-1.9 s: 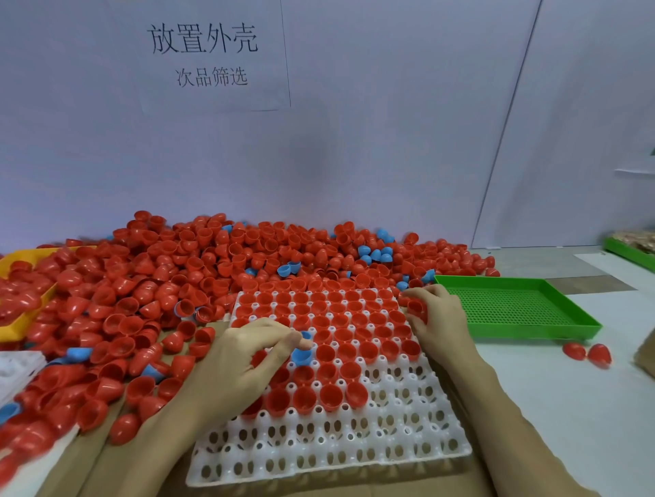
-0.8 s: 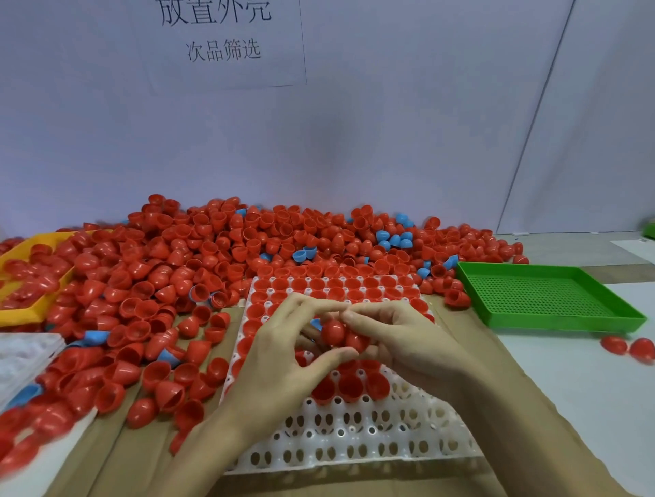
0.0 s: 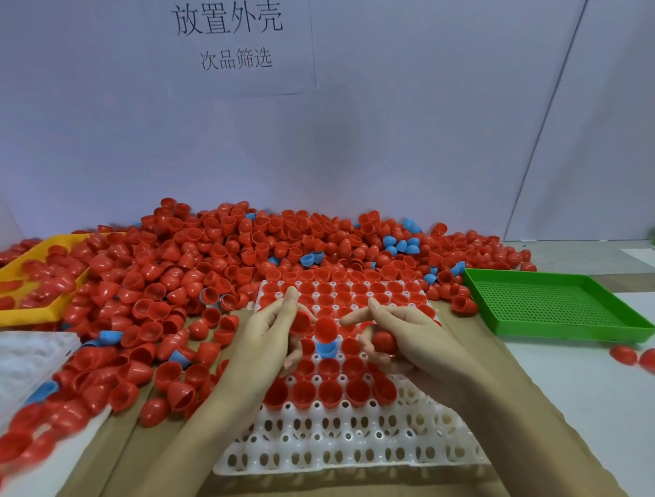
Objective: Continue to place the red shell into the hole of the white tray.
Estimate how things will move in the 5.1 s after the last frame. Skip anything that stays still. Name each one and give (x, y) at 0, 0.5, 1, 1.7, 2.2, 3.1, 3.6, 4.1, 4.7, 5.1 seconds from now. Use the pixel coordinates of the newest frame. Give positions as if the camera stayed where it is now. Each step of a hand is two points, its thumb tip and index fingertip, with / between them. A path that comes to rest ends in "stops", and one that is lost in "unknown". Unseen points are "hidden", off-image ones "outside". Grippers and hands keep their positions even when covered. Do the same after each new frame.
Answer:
red plastic shell: (300, 322) (202, 284) (272, 304) (342, 321) (340, 319) (410, 390) stops
red plastic shell: (326, 329) (228, 276) (299, 299) (354, 333) (354, 342) (404, 364) stops
red plastic shell: hidden hidden hidden hidden hidden hidden hidden hidden (330, 268) (367, 326)
red plastic shell: hidden hidden hidden hidden hidden hidden hidden hidden (311, 271) (343, 324)
left hand: (296, 291)/(307, 329) (180, 259)/(202, 296) (267, 272)/(283, 310) (350, 341)/(345, 302) (345, 331)/(342, 301) (385, 403)/(395, 390) (377, 381)/(396, 374) (260, 267)/(262, 260) (310, 288)/(314, 284) (357, 338)/(345, 328)
right hand: (366, 300)/(341, 326) (278, 277)/(274, 255) (307, 310)/(298, 292) (358, 327)/(353, 337) (362, 337)/(360, 325) (403, 371)/(404, 356) (396, 307)/(396, 317) (394, 300)/(396, 324) (392, 299)/(384, 300) (366, 331)/(354, 314)

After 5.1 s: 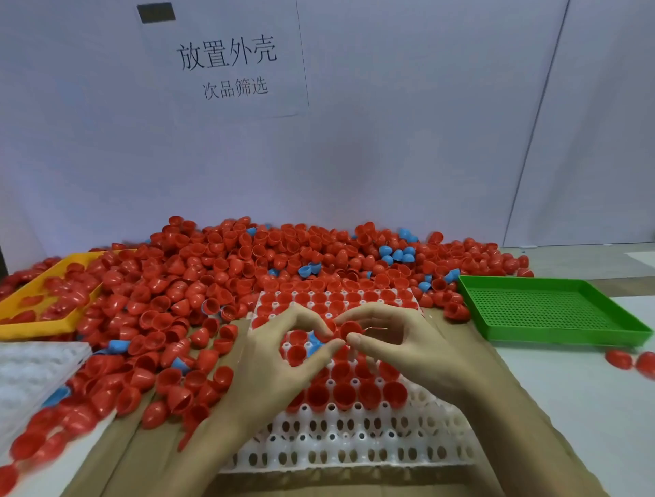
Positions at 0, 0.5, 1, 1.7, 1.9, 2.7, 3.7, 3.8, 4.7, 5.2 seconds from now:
red plastic shell: (349, 331) (349, 326) (339, 349) (417, 349) (424, 390) stops
red plastic shell: (327, 330) (325, 333) (329, 331) (410, 326) (415, 369) stops
red plastic shell: hidden hidden hidden hidden hidden hidden hidden (349, 247) (299, 320) (314, 331)
left hand: (339, 342)/(328, 333) (334, 344)/(320, 308) (322, 333)/(320, 316) (256, 302)/(271, 308) (245, 295)/(260, 307) (287, 325)/(287, 307) (268, 304)/(280, 313) (265, 303)/(278, 313) (313, 331)/(302, 317) (306, 321)/(316, 330)
right hand: (348, 336)/(337, 320) (350, 330)/(338, 311) (343, 343)/(336, 321) (416, 346)/(412, 340) (421, 377)/(415, 371) (409, 329)/(405, 334) (345, 261)/(341, 250) (345, 247)/(344, 237) (323, 332)/(315, 306) (342, 326)/(328, 306)

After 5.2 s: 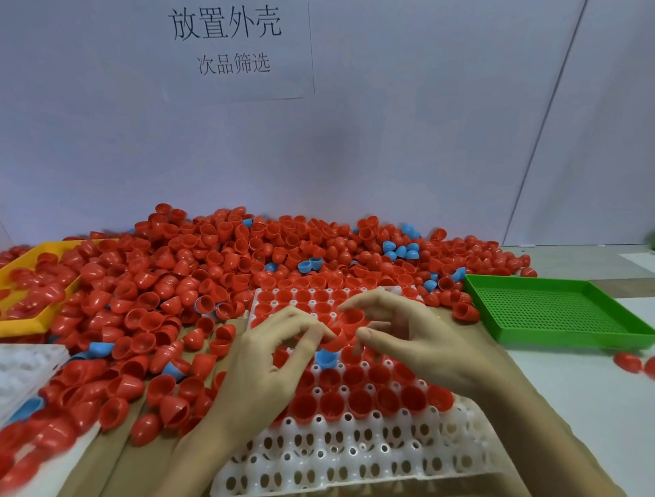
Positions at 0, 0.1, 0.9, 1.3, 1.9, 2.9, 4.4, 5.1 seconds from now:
red plastic shell: (334, 337) (343, 346) (471, 392) stops
red plastic shell: (352, 320) (352, 325) (431, 301) (427, 304) (454, 370) stops
red plastic shell: hidden hidden hidden hidden hidden (276, 247) (319, 330) (303, 355)
red plastic shell: hidden hidden hidden hidden hidden (262, 260) (309, 328) (300, 336)
left hand: (324, 326)/(332, 335) (333, 338)/(337, 322) (466, 369)/(460, 367) (461, 355)/(458, 350) (266, 271)/(260, 254) (283, 260)/(265, 207) (315, 337)/(313, 318) (298, 321)/(298, 301)
right hand: (360, 330)/(344, 308) (362, 333)/(342, 316) (428, 277)/(413, 278) (430, 275)/(408, 284) (410, 275)/(386, 287) (382, 296)/(367, 313) (331, 355)/(335, 341) (318, 347)/(310, 338)

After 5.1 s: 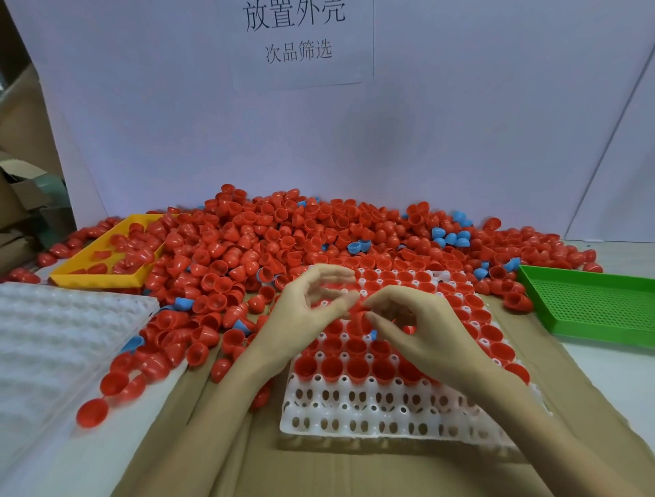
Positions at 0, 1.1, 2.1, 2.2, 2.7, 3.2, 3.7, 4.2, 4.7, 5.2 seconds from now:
red plastic shell: (357, 322) (295, 414) stops
red plastic shell: (356, 304) (302, 387) stops
red plastic shell: hidden hidden hidden hidden hidden (365, 287) (372, 306) (377, 324) (328, 383) (329, 387)
red plastic shell: hidden hidden hidden hidden hidden (386, 277) (401, 303) (398, 313) (362, 363) (324, 416)
left hand: (355, 291)/(354, 274) (287, 264)/(298, 269) (294, 287)/(303, 275) (293, 281)/(302, 273) (323, 244)/(311, 251) (374, 305)/(372, 285) (376, 323)/(376, 300) (383, 320)/(393, 309) (324, 375)/(342, 368) (336, 400)/(341, 391)
right hand: (371, 317)/(364, 308) (334, 344)/(335, 348) (511, 282)/(481, 289) (510, 281)/(480, 288) (508, 276)/(481, 285) (461, 265)/(450, 271) (406, 312)/(399, 301) (403, 298)/(398, 327) (430, 281)/(409, 295) (427, 285)/(410, 300)

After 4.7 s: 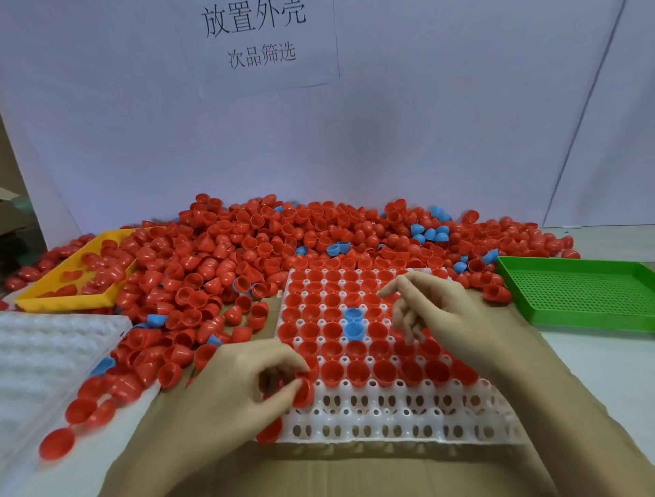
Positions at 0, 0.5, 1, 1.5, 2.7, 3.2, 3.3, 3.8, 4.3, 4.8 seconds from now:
red plastic shell: (334, 370) (297, 428) stops
red plastic shell: hidden hidden hidden hidden (356, 301) (346, 295) (343, 291) (330, 286) (345, 292) (350, 299)
red plastic shell: hidden hidden hidden hidden (365, 276) (369, 293) (367, 290) (351, 286) (370, 301) (376, 312)
red plastic shell: hidden hidden hidden hidden (384, 292) (392, 298) (387, 304) (409, 322) hidden hidden
left hand: (296, 386)/(313, 377) (308, 410)/(314, 400) (304, 283)/(307, 289) (315, 243)/(319, 231) (345, 282)/(349, 270) (357, 308)/(349, 263) (355, 305)/(348, 264) (340, 300)/(335, 265) (350, 306)/(346, 269) (357, 313)/(352, 281)
right hand: (400, 280)/(381, 296) (398, 284)/(383, 301) (404, 279)/(389, 295) (409, 274)/(394, 290) (384, 309)/(381, 286) (392, 289)/(391, 284) (395, 284)/(393, 296) (404, 302)/(406, 326) (390, 303)/(378, 277) (368, 322)/(363, 289)

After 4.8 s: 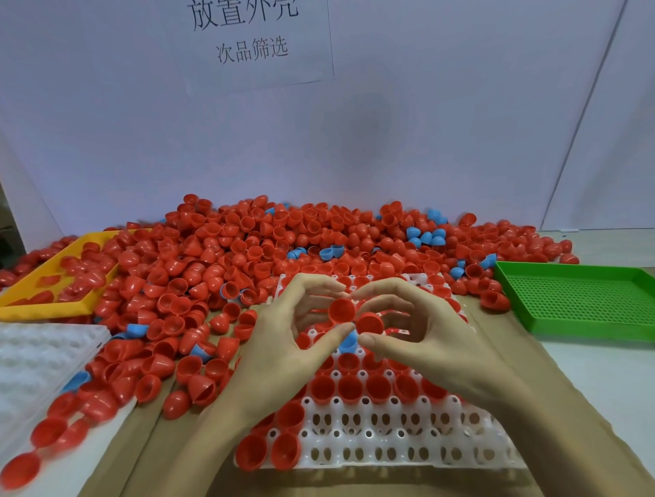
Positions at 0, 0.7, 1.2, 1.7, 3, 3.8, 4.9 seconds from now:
red plastic shell: (342, 310) (342, 295) (329, 319) (329, 338) (315, 449) stops
red plastic shell: (369, 325) (338, 323) (352, 326) (346, 366) (318, 415) stops
left hand: (350, 326)/(344, 291) (331, 295)/(357, 318) (324, 298)/(342, 305) (277, 275)/(299, 306) (236, 269)/(261, 294) (263, 240)/(263, 222) (329, 277)/(349, 272)
right hand: (361, 336)/(356, 300) (340, 331)/(347, 332) (355, 317)/(343, 311) (348, 361)/(332, 350) (340, 329)/(347, 341) (415, 264)/(399, 288) (341, 336)/(338, 308)

